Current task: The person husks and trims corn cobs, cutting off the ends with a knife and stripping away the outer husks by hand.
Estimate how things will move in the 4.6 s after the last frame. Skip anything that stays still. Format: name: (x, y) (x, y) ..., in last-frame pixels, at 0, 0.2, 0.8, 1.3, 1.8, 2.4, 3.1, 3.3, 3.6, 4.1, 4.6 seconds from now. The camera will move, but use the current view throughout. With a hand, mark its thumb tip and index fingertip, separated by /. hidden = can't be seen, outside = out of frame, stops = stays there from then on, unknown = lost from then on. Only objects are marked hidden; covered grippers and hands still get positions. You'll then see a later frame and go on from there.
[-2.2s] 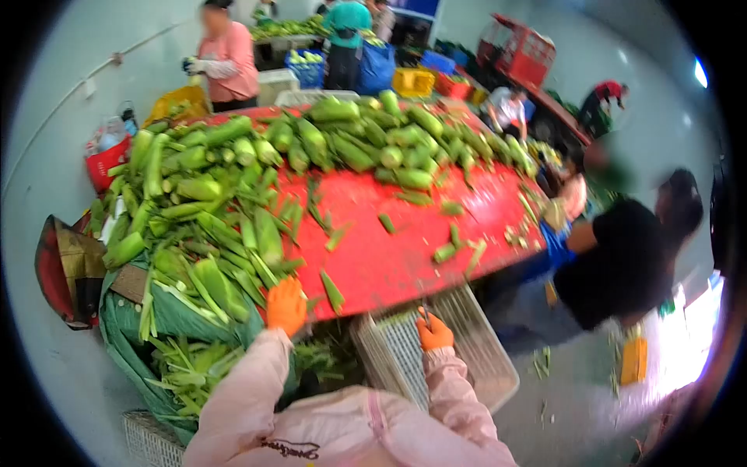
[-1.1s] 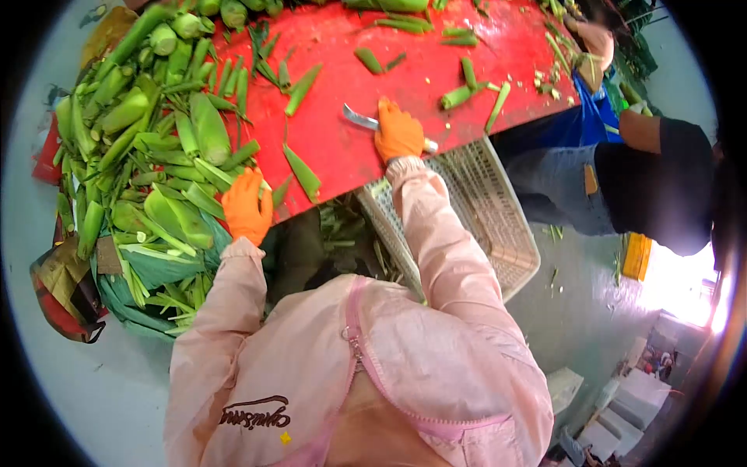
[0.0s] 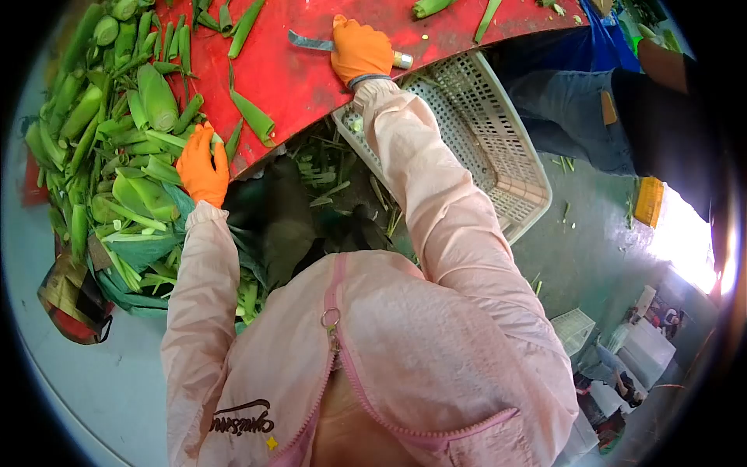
curved knife: (341, 49) (342, 49) (341, 48) (342, 48) (341, 48) (340, 49) (343, 45) (342, 43) (340, 44) (336, 44) (323, 230)
right hand: (341, 39)/(342, 23) (341, 39)/(342, 24) (342, 40)/(343, 27) (339, 41)/(342, 23) (343, 35)/(345, 30) (339, 41)/(342, 27) (347, 45)/(337, 19) (345, 43)/(335, 19) (346, 42)/(334, 17) (339, 43)/(331, 24) (325, 235)/(319, 224)

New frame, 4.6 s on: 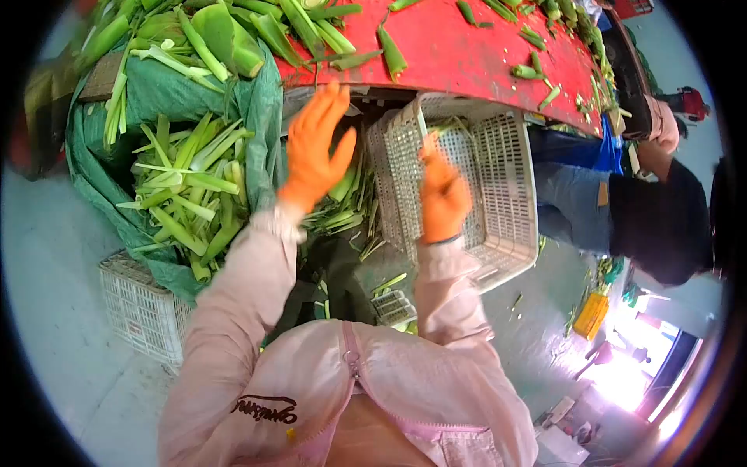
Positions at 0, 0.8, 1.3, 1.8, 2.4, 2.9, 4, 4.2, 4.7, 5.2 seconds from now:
curved knife: (430, 158) (345, 195) hidden hidden hidden hidden (370, 239) (364, 231) (353, 215) (345, 203)
pale green corn cob: hidden (341, 180) (342, 182) (322, 196) (321, 198) (321, 228) hidden hidden hidden hidden
bunch of loose corn husks: (344, 210) (344, 210) (344, 210) (344, 210) (344, 210) (344, 210) (344, 210) (344, 210) (344, 210) (332, 186)
left hand: (346, 129)/(346, 94) (312, 280)/(308, 272) (302, 275)/(302, 269) (312, 280)/(310, 280) (306, 273)/(304, 270) (313, 283)/(311, 277) (300, 296)/(295, 287) (302, 266)/(298, 258) (310, 218)/(297, 210) (323, 213)/(312, 209)
right hand: (430, 163)/(429, 151) (344, 200)/(347, 193) (337, 180)/(349, 190) (329, 226)/(334, 224) (327, 186)/(329, 198) (332, 219)/(330, 228) (358, 233)/(357, 239) (361, 207)/(370, 211) (361, 197)/(380, 201) (342, 204)/(353, 193)

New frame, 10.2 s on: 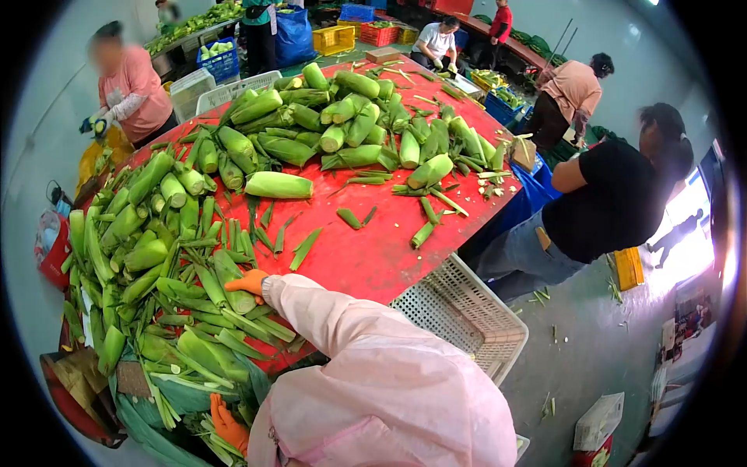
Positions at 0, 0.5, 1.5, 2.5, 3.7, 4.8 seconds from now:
curved knife: hidden (175, 398) (227, 466) outside (211, 457) outside
green corn cob: (233, 284) (195, 422) outside (239, 466) outside outside
left hand: (218, 407)/(211, 394) (184, 426)/(173, 401) outside outside/(215, 465) outside outside
right hand: (227, 286)/(241, 288) (195, 420)/(183, 402) (227, 456)/outside outside outside/(224, 464) outside

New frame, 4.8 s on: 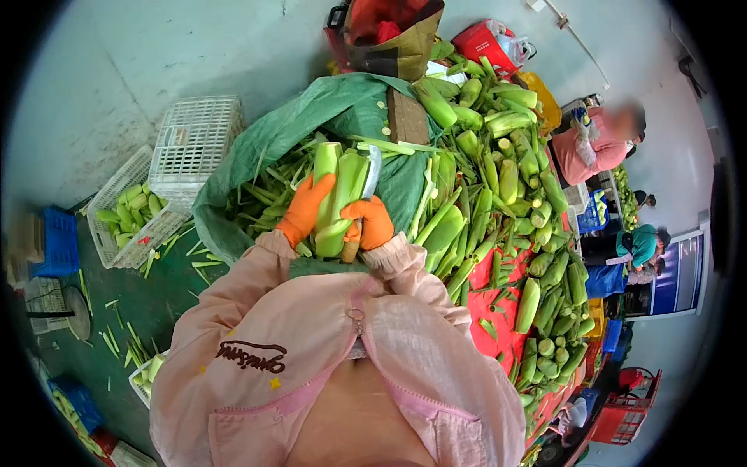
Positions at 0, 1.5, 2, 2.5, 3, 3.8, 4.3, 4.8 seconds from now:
curved knife: (366, 196) (483, 420) (460, 412) hidden hidden (475, 299) (378, 248) (325, 237)
pale green corn cob: (528, 306) (528, 306) (528, 306) (532, 306) (525, 306) (441, 271) (343, 202) (320, 192)
green corn cob: (329, 198) (478, 386) (380, 413) hidden hidden hidden hidden hidden
left hand: (329, 176)/(339, 170) (411, 221)/(422, 222) (431, 229)/(434, 231) (422, 217)/(414, 211) (429, 226)/(423, 220) (437, 285)/(487, 269) (334, 162)/(365, 179) (303, 172)/(337, 173)
right hand: (350, 206)/(341, 201) (493, 409)/(488, 397) (465, 398)/(461, 396) (526, 323)/(536, 330) (515, 317)/(515, 325) (470, 295)/(449, 300) (382, 262)/(394, 216) (310, 250)/(333, 209)

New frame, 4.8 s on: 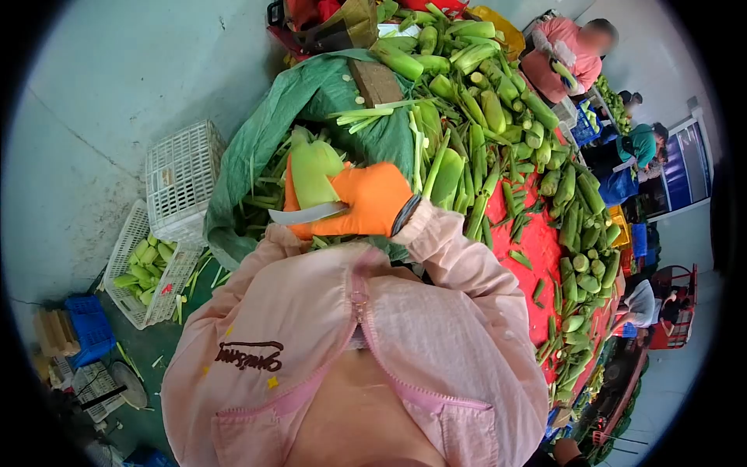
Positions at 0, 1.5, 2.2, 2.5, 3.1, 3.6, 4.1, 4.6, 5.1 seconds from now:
curved knife: (333, 210) (342, 192) (318, 193) (307, 193) (424, 106) (388, 136) (352, 169) (351, 170) (383, 155)
pale green corn cob: (315, 175) (301, 187) (294, 204) (290, 191) (297, 197) (316, 191) (320, 193) (313, 182) (293, 189)
long green husk leaf: hidden hidden (355, 111) (337, 88) hidden hidden hidden hidden hidden
broad pale husk leaf: hidden hidden hidden hidden (388, 60) (427, 85) stops
left hand: (292, 159)/(325, 150) (285, 170)/(303, 156) (272, 174)/(311, 166) (266, 165)/(295, 157) (271, 169)/(313, 158) (311, 166)/(318, 161) (316, 176)/(324, 163) (322, 164)/(315, 143) (275, 163)/(302, 155)
right hand: (322, 227)/(332, 181) (321, 199)/(314, 157) (400, 89)/(396, 97) (298, 211)/(283, 155) (421, 76)/(414, 84) (323, 187)/(325, 183) (340, 183)/(335, 181) (334, 180)/(333, 181) (366, 160)/(358, 167)

